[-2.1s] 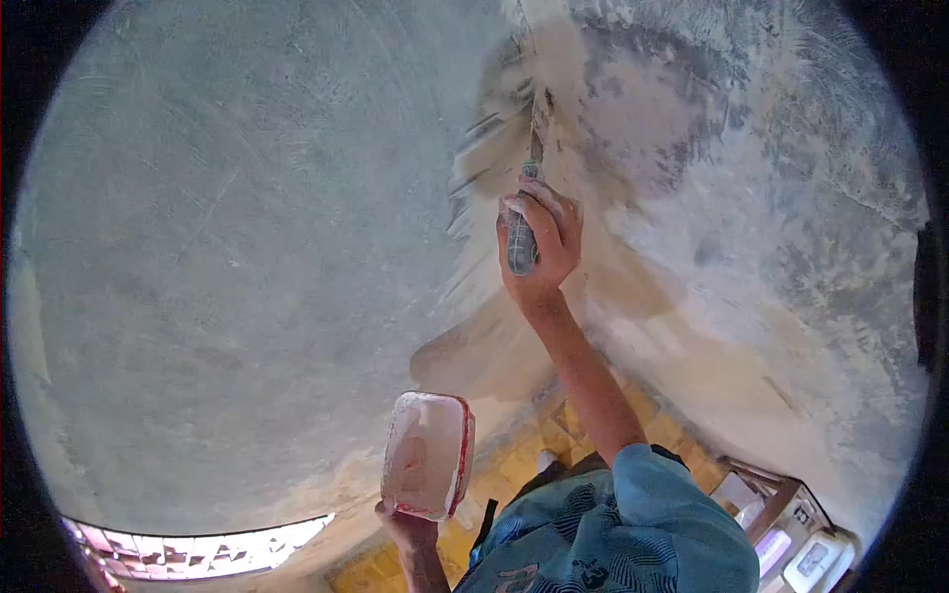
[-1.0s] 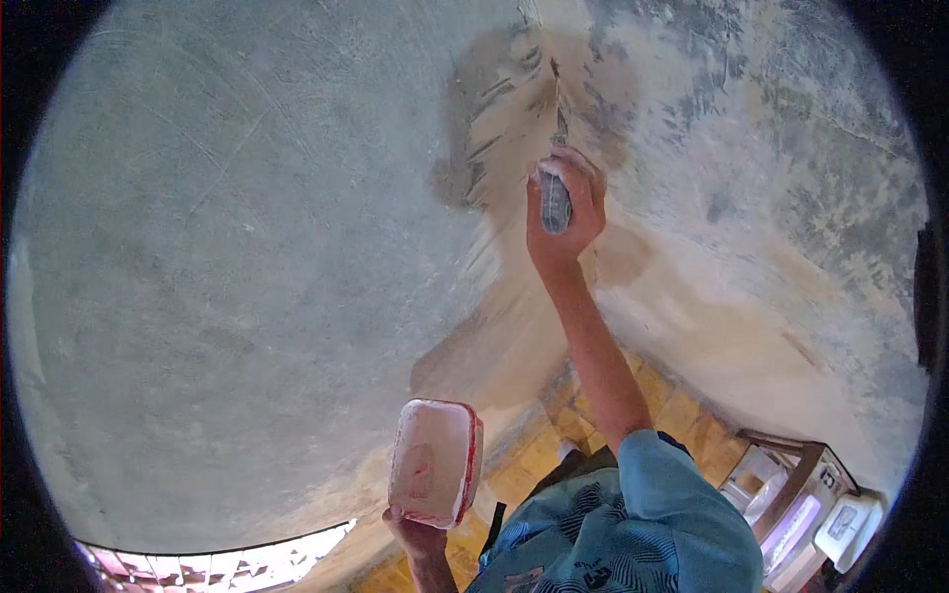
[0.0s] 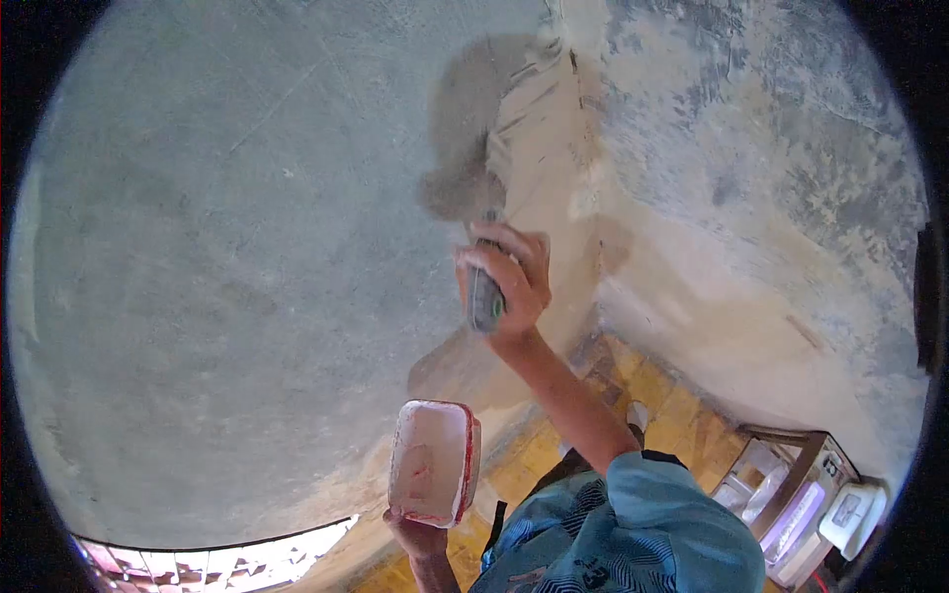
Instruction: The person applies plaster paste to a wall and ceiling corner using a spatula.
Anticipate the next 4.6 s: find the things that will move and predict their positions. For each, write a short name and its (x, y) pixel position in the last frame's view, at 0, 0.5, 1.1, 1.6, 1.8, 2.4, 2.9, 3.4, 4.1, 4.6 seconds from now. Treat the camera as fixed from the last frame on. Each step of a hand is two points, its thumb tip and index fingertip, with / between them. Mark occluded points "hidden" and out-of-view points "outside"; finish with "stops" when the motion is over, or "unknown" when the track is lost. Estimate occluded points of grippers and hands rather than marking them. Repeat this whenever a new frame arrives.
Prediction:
putty knife with gray-green handle: (488, 237) (627, 340) (649, 121) (600, 137) (559, 167) (613, 320) (528, 365) (484, 408) (502, 395) (516, 341)
red plastic tub of plaster: (434, 463) (475, 430) (532, 392) (515, 388) (502, 387) (502, 370) (551, 395) (583, 401) (580, 368) (554, 361)
left hand: (395, 504)/(409, 466) (432, 470)/(449, 439) (487, 446)/(499, 409) (475, 442)/(483, 404) (463, 440)/(468, 401) (468, 418)/(471, 358) (535, 408)/(521, 353) (541, 400)/(528, 370) (537, 388)/(540, 368) (533, 383)/(526, 369)
right hand: (462, 259)/(470, 252) (688, 366)/(682, 333) (685, 154)/(683, 131) (589, 172)/(599, 134) (543, 209)/(558, 166) (641, 324)/(648, 278) (550, 386)/(516, 365) (502, 430)/(511, 399) (472, 408)/(491, 375) (474, 327)/(497, 318)

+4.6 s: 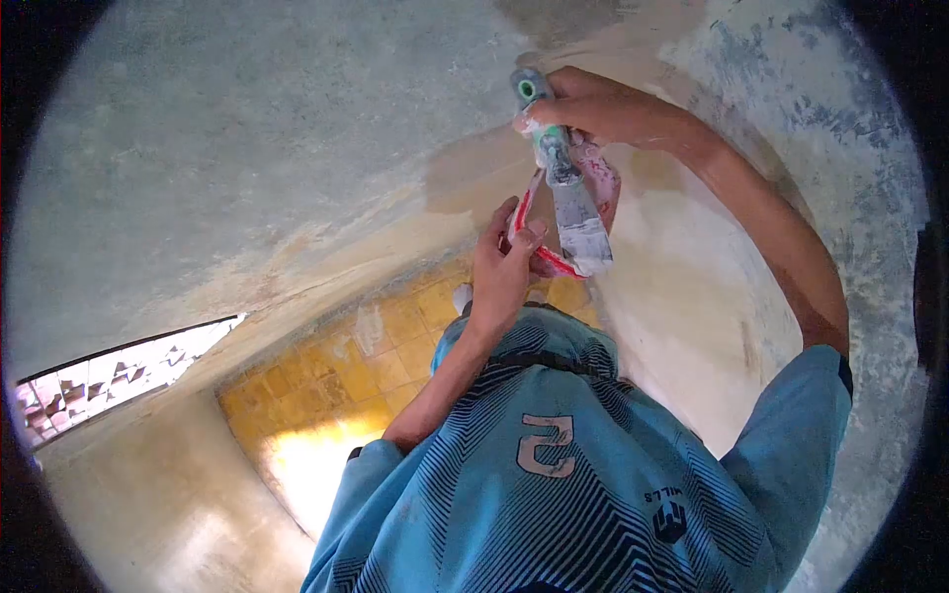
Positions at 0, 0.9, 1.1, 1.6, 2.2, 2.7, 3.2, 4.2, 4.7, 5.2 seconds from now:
putty knife with gray-green handle: (558, 166) (719, 118) (764, 103) (735, 58) (691, 81) (710, 47) (656, 86) (744, 74) (653, 62) (708, 56)
red plastic tub of plaster: (564, 212) (523, 188) (518, 202) (466, 217) (443, 218) (449, 224) (443, 227) (451, 231) (451, 232) (459, 238)
left hand: (537, 223)/(521, 205) (479, 210)/(494, 191) (488, 234)/(490, 203) (447, 250)/(435, 225) (402, 245)/(411, 220) (403, 242)/(421, 224) (407, 250)/(413, 229) (413, 255)/(420, 233) (400, 256)/(418, 234) (425, 266)/(429, 242)
right hand: (524, 123)/(545, 132) (775, 159)/(762, 143) (777, 145)/(785, 138) (705, 68)/(743, 65) (659, 90)/(697, 86) (671, 52)/(709, 48) (609, 100)/(651, 89) (706, 70)/(745, 68) (599, 114)/(645, 97) (667, 60)/(699, 53)

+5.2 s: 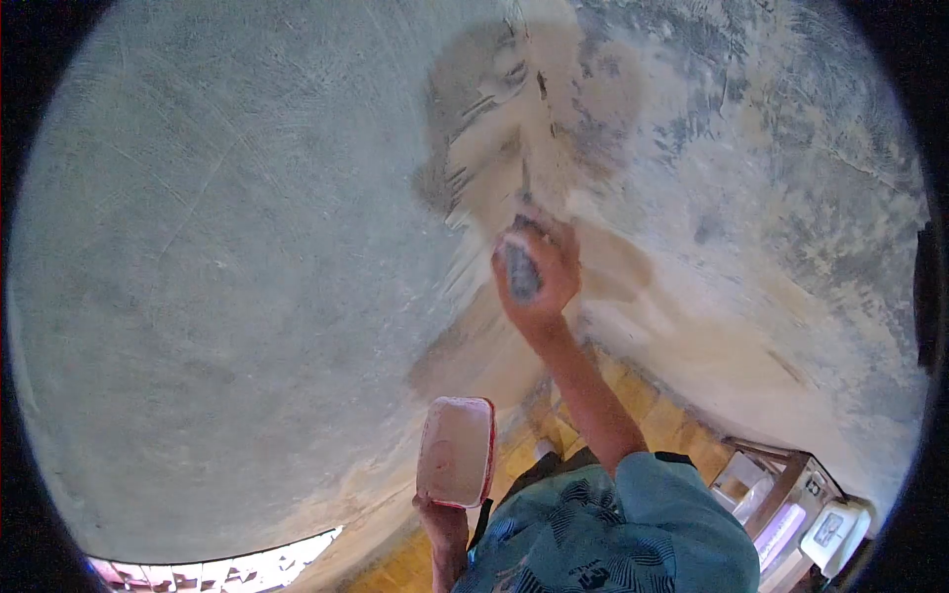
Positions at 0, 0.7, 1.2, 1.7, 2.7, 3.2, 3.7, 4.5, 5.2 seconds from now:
putty knife with gray-green handle: (523, 215) (555, 187) (508, 301) (530, 201) (544, 229) (555, 223) (478, 322) (549, 493) (677, 282)
red plastic tub of plaster: (455, 452) (456, 455) (455, 450) (461, 450) (468, 448) (468, 449) (458, 453) (473, 403) (474, 404)
left hand: (432, 485)/(438, 461) (428, 487)/(436, 463) (421, 485)/(432, 459) (429, 486)/(440, 460) (434, 485)/(444, 461) (435, 488)/(446, 461) (424, 494)/(437, 465) (416, 442)/(445, 404) (429, 450)/(446, 416)
right hand: (498, 250)/(507, 231) (537, 207)/(553, 197) (481, 350)/(486, 333) (504, 225)/(515, 213) (524, 257)/(540, 246) (538, 251)/(561, 244) (467, 386)/(481, 370) (593, 528)/(580, 530) (705, 316)/(713, 274)

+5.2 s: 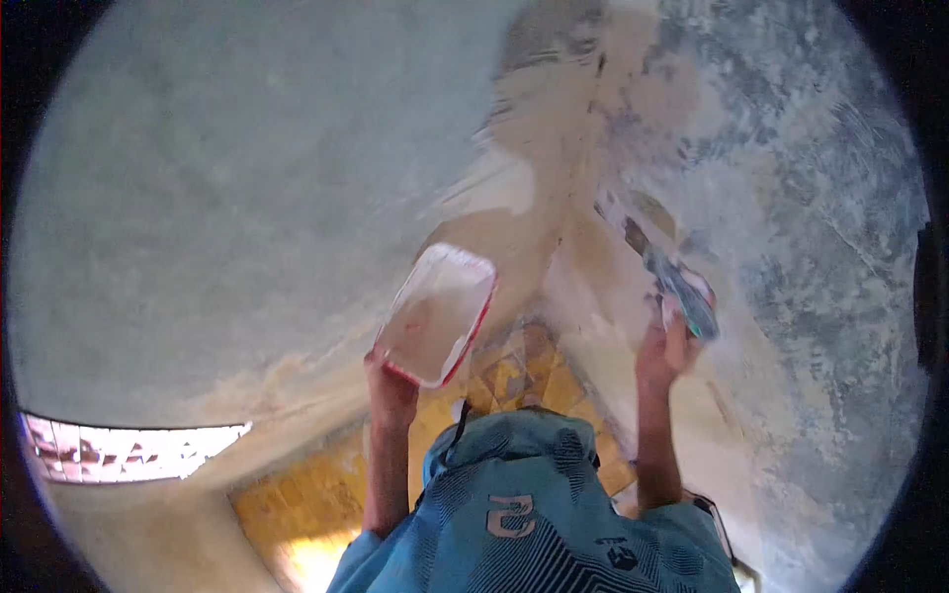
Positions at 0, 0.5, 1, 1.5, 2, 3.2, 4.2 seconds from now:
putty knife with gray-green handle: (658, 267) (588, 163) (545, 147) (457, 198) (545, 176) (463, 232) (498, 230)
red plastic tub of plaster: (436, 314) (402, 350) (376, 349) (368, 344) (375, 345) (381, 350) (384, 355)
left hand: (381, 344)/(404, 319) (351, 374)/(371, 351) (329, 364)/(350, 345) (321, 358)/(345, 339) (321, 360)/(348, 341) (330, 368)/(356, 347) (330, 375)/(354, 355)
right hand: (674, 304)/(690, 274) (565, 200)/(592, 171) (509, 170)/(540, 151) (409, 234)/(437, 211) (517, 195)/(537, 182) (419, 274)/(444, 243) (457, 252)/(484, 232)

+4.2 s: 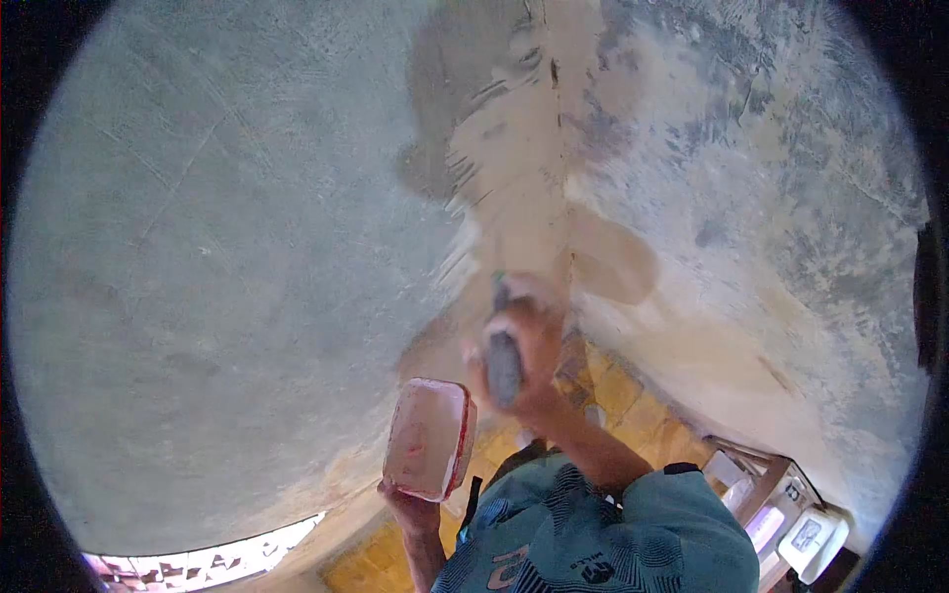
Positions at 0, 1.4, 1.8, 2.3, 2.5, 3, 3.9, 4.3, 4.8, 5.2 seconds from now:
putty knife with gray-green handle: (501, 308) (622, 329) (579, 316) (527, 341) (579, 295) (690, 113) (523, 347) (552, 348) (560, 366) (551, 381)
red plastic tub of plaster: (430, 439) (512, 390) (526, 398) (515, 417) (522, 414) (466, 441) (518, 407) (535, 417) stops
left hand: (383, 473)/(401, 445) (473, 425)/(478, 388) (500, 442)/(492, 389) (486, 457)/(481, 403) (492, 455)/(489, 403) (423, 476)/(437, 437) (497, 453)/(473, 399) (521, 459)/(488, 402) (521, 448)/(479, 406) (523, 446)/(485, 403)
right hand: (466, 343)/(487, 318) (687, 297)/(663, 275) (580, 269)/(572, 263) (501, 294)/(506, 290) (584, 224)/(570, 234) (805, 168)/(746, 130) (461, 305)/(492, 282) (500, 297)/(523, 295) (530, 307)/(537, 314) (523, 324)/(528, 331)

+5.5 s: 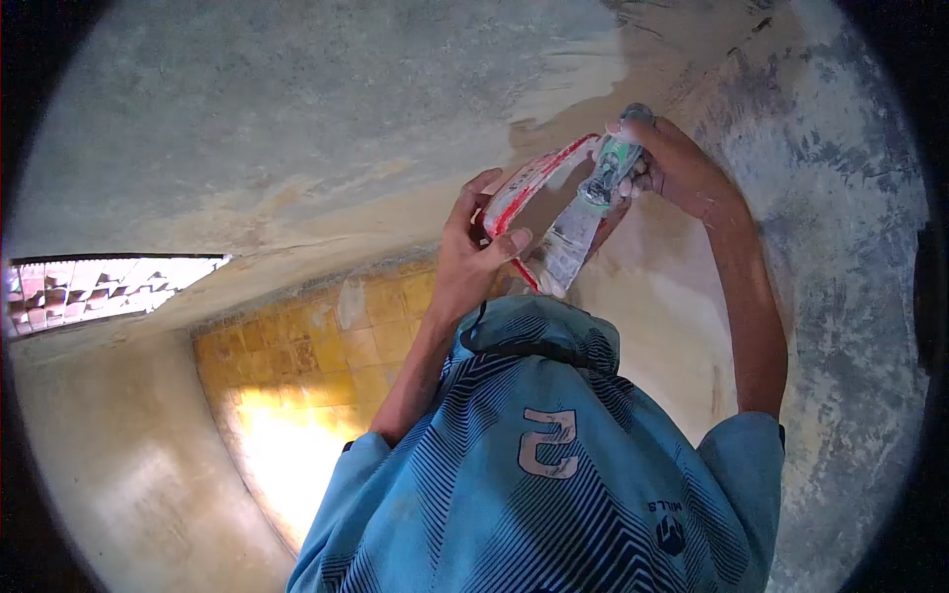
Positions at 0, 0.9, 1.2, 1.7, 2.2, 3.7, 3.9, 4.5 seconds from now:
putty knife with gray-green handle: (595, 196) (753, 163) (790, 123) (739, 26) (672, 1) outside (711, 14) outside
red plastic tub of plaster: (550, 212) (499, 173) (484, 187) (436, 207) (428, 209) (436, 221) (447, 210) (438, 223)
left hand: (529, 231)/(503, 176) (441, 183)/(456, 161) (420, 197)/(445, 176) (372, 226)/(393, 197) (365, 229)/(388, 200) (377, 231)/(401, 211) (385, 232)/(405, 212) (376, 247)/(396, 221)
right hand: (624, 122)/(606, 137) (799, 226)/(782, 188) (787, 178)/(805, 174) (692, 30)/(741, 31) outside outside outside/(704, 1) outside

